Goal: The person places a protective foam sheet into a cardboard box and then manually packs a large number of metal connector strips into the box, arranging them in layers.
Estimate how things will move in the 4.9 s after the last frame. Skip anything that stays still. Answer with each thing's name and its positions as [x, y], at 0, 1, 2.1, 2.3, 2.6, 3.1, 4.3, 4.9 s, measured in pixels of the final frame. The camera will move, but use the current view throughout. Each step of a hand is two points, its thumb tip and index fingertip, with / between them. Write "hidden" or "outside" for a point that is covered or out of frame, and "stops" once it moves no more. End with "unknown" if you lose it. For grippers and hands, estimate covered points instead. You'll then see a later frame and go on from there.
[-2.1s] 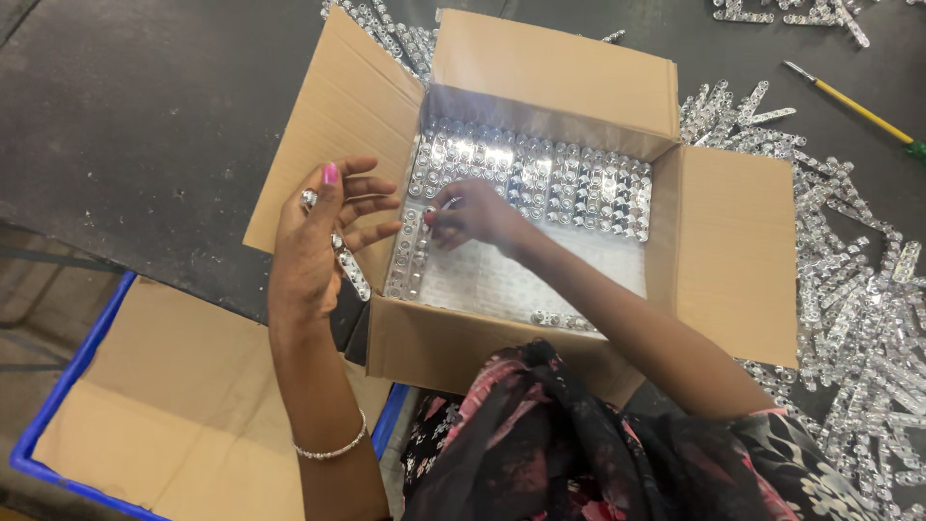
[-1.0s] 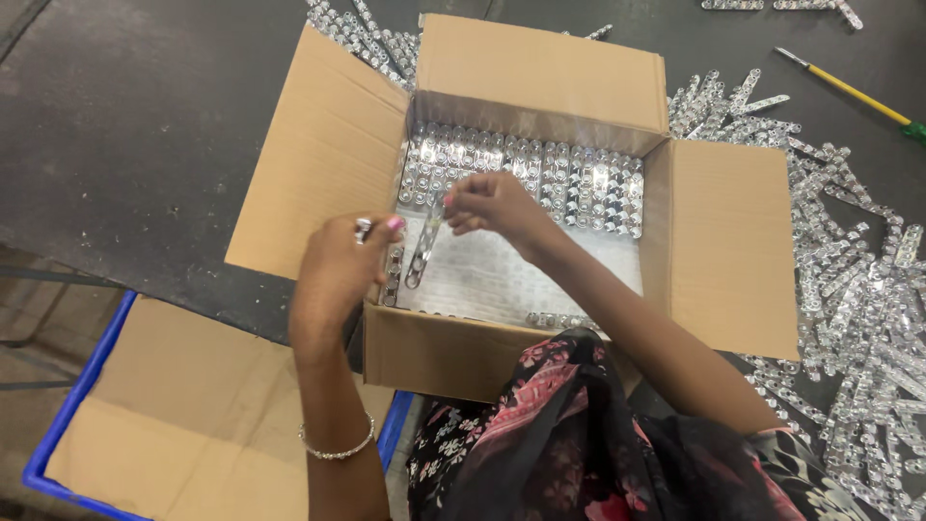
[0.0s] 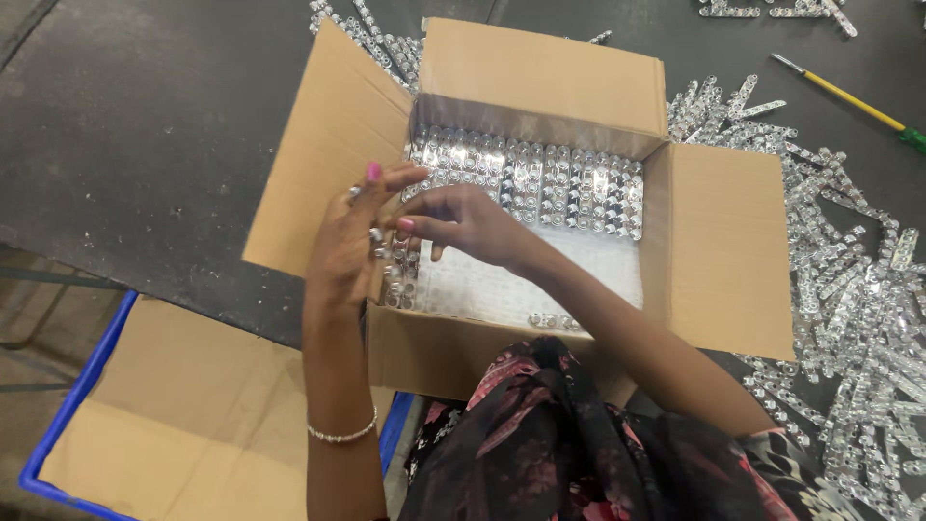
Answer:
perforated metal strip: [375, 236] [428, 266] [423, 274] stops
perforated metal strip: [560, 321] [560, 321] [560, 321] [560, 321] [564, 323] [563, 317] [436, 274] [437, 267]
left hand: [370, 168]/[416, 179] [392, 263]/[409, 223] [400, 263]/[416, 228] [405, 257]/[417, 230] [403, 256]/[416, 229] [401, 255]/[417, 231] [400, 252]/[415, 231] [398, 280]/[431, 257]
right hand: [409, 229]/[403, 226] [434, 250]/[441, 258] [555, 334]/[567, 316] [550, 314]/[559, 303] [549, 327]/[551, 309] [551, 319]/[550, 311] [461, 304]/[449, 292] [514, 250]/[506, 236]

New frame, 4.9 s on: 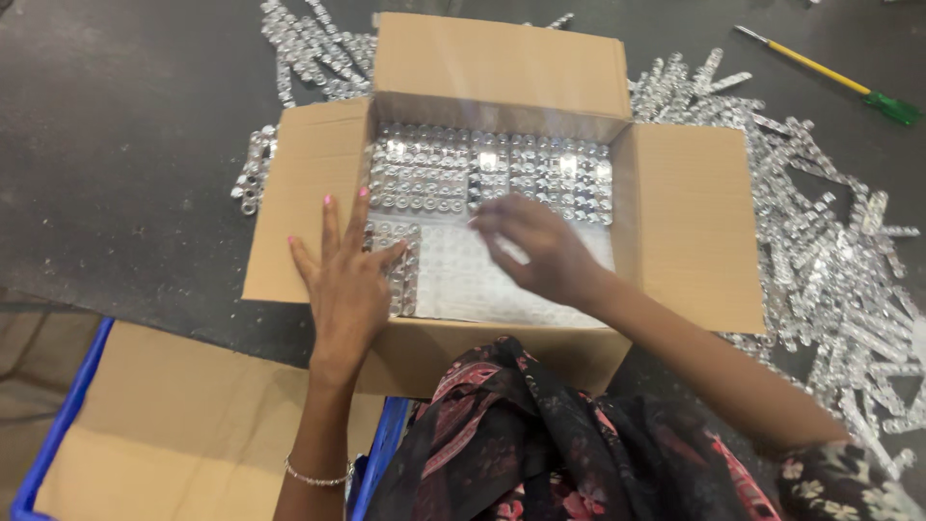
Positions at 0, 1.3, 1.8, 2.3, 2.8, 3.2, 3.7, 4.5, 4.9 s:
bunch of metal strips: hidden [795, 324] [795, 324] [794, 291] [834, 308] [925, 299] [515, 201] [524, 221] [534, 223]
perforated metal strip: hidden hidden hidden hidden hidden hidden hidden [599, 229] [597, 254]
left hand: [372, 276]/[405, 250] [556, 416]/[580, 406] [570, 451]/[591, 445] [555, 380]/[567, 369] [553, 315]/[566, 312] [612, 275]/[621, 275] [526, 218]/[528, 195] [531, 239]/[528, 222] [541, 242]/[541, 225]
right hand: [485, 238]/[476, 224] [759, 332]/[819, 347] [739, 319]/[810, 328] [752, 294]/[815, 284] [840, 307]/[840, 298] outside/[923, 266] [519, 239]/[519, 179] [597, 219]/[617, 174] [585, 254]/[597, 214]

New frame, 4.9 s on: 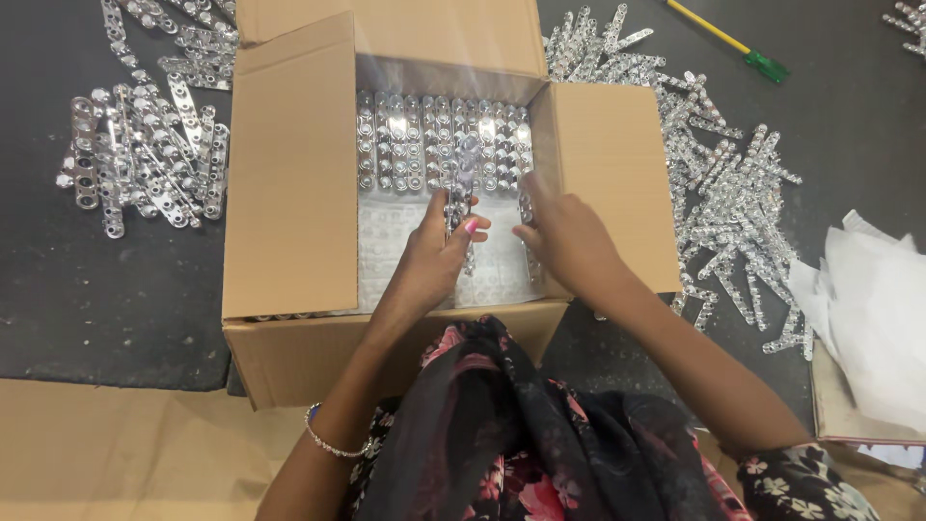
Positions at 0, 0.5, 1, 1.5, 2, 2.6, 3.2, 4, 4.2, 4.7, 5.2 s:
bunch of metal strips: [462, 200] [455, 222] [457, 200] [478, 222] [445, 218] [450, 222] [461, 226] [443, 232] stops
perforated metal strip: [530, 232] [529, 248] [526, 252] stops
perforated metal strip: hidden hidden hidden hidden [514, 239] [512, 250] [519, 258] stops
perforated metal strip: hidden hidden hidden hidden hidden hidden hidden [501, 234] [507, 247] [506, 252] [506, 259]
left hand: [472, 221]/[469, 202] [464, 210]/[465, 190] [471, 189]/[471, 170] [493, 211]/[502, 188] [451, 189]/[455, 170] [459, 200]/[458, 179] [476, 209]/[481, 192] [437, 182]/[453, 177] [438, 181]/[454, 177] [439, 185]/[453, 181] [449, 187]/[466, 181]
right hand: [516, 231]/[526, 189] [537, 219]/[536, 221] [526, 223]/[526, 222] [510, 162]/[504, 149] [509, 211]/[512, 193] [511, 213]/[508, 204] [475, 195]/[472, 169] [509, 206]/[504, 182] [505, 222]/[504, 197] [506, 227]/[508, 208] [484, 218]/[490, 206]

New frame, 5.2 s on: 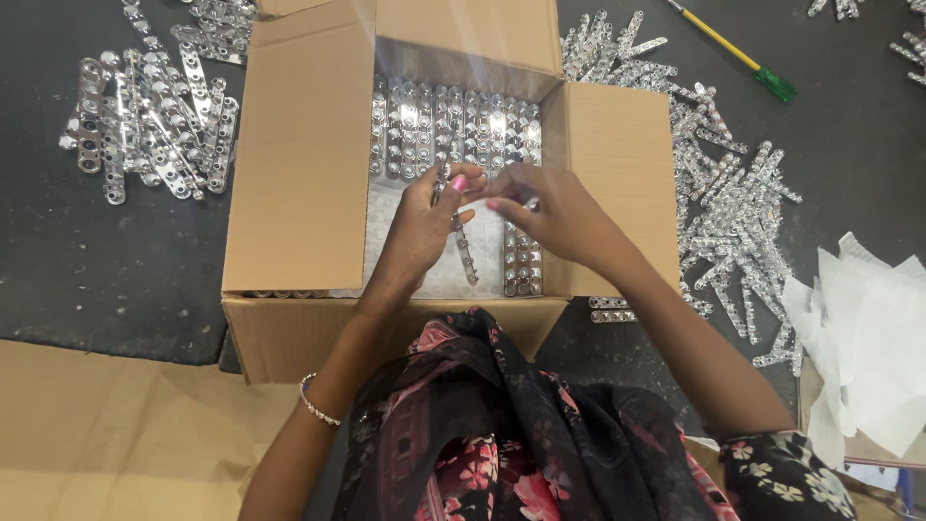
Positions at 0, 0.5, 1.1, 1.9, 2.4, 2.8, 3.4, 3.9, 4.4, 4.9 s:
bunch of metal strips: [457, 224] [435, 175] [442, 180] [460, 203] hidden hidden hidden hidden hidden hidden
perforated metal strip: hidden [490, 222] [499, 249] [497, 255] [497, 255] [497, 255] [497, 255] [497, 255] hidden hidden
perforated metal strip: hidden hidden hidden hidden [508, 218] [483, 250] stops
left hand: [460, 177]/[476, 173] [456, 164]/[470, 151] [465, 173]/[474, 165] [475, 191]/[488, 200] [471, 219]/[450, 220] [462, 301]/[454, 283] [480, 288]/[459, 283] [523, 297]/[498, 243] [520, 286]/[512, 230] [518, 286]/[504, 233]
right hand: [492, 211]/[499, 200] [495, 208]/[499, 172] [503, 229]/[502, 199] [504, 193]/[507, 170] [509, 186]/[511, 172] [480, 211]/[485, 201] [481, 217]/[484, 201] [631, 157]/[630, 145] [733, 307]/[737, 312] [610, 328]/[611, 286]

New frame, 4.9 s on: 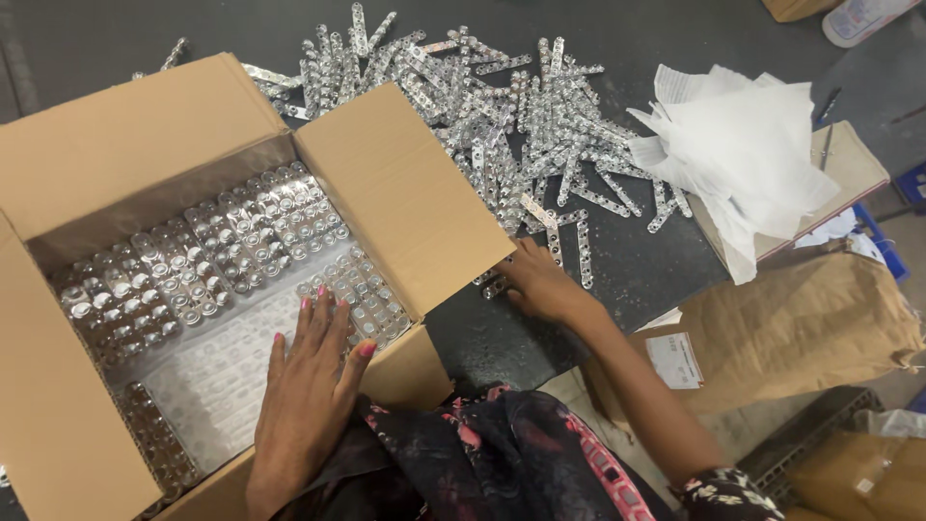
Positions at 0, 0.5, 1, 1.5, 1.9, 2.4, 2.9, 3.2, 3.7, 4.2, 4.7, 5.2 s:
bunch of shiny metal strips: [499, 278] [505, 261] [586, 152] [415, 229] [301, 278] [260, 296] [238, 324] [232, 320] [0, 417] outside outside [38, 416]
perforated metal strip: hidden hidden hidden hidden hidden hidden hidden hidden [210, 394] [190, 408] [195, 405] [158, 444]
left hand: [369, 347]/[337, 301] [356, 339]/[339, 301] [304, 321]/[301, 288] [320, 279]/[380, 249] [225, 287]/[262, 275] [282, 306]/[297, 296] [265, 311]/[271, 305] [261, 311]/[264, 301] [63, 399]/[81, 390] [44, 430]/[53, 406] [39, 434]/[53, 409] [82, 417]/[93, 399]
right hand: [514, 299]/[492, 262] [494, 246]/[499, 253] [607, 146]/[596, 136] [433, 227]/[415, 196] [330, 265]/[310, 241] [292, 273]/[283, 261] [247, 290]/[242, 254] [241, 288]/[241, 267] [199, 349]/[203, 343] [185, 378]/[193, 368] [183, 374]/[193, 361] [122, 378]/[128, 371]

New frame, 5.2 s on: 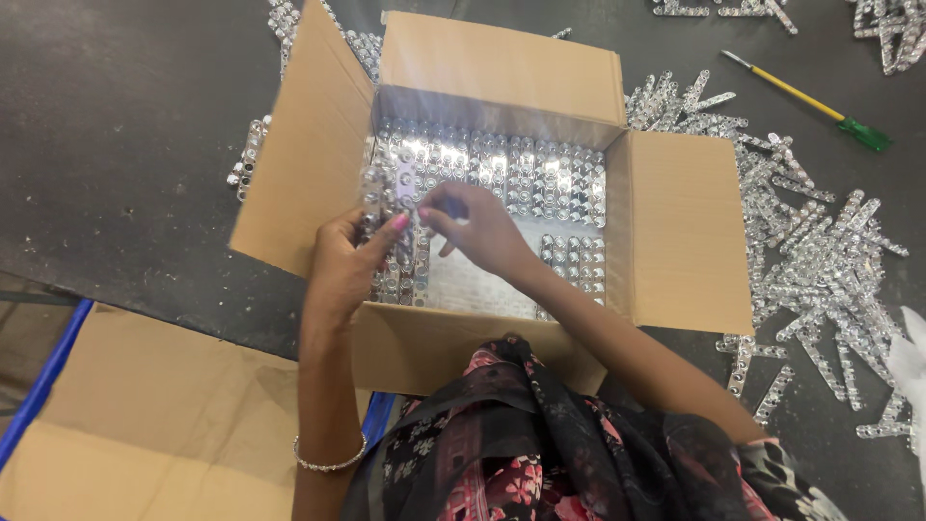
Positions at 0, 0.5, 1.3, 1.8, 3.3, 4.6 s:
bunch of shiny metal strips: [385, 203] [394, 228] [382, 213] [380, 226] [397, 234] [468, 239]
perforated metal strip: hidden [437, 228] [447, 251] [434, 266] [432, 270] hidden
perforated metal strip: hidden hidden hidden hidden [460, 269] [445, 285]
left hand: [404, 220]/[405, 215] [420, 229]/[419, 223] [411, 224]/[412, 218] [410, 223]/[410, 216] [417, 235]/[415, 239] [480, 246]/[485, 271]
right hand: [426, 215]/[423, 214] [454, 199]/[449, 199] [469, 277]/[463, 268] [461, 294]/[453, 283] [465, 236]/[469, 253] [485, 211]/[464, 204]

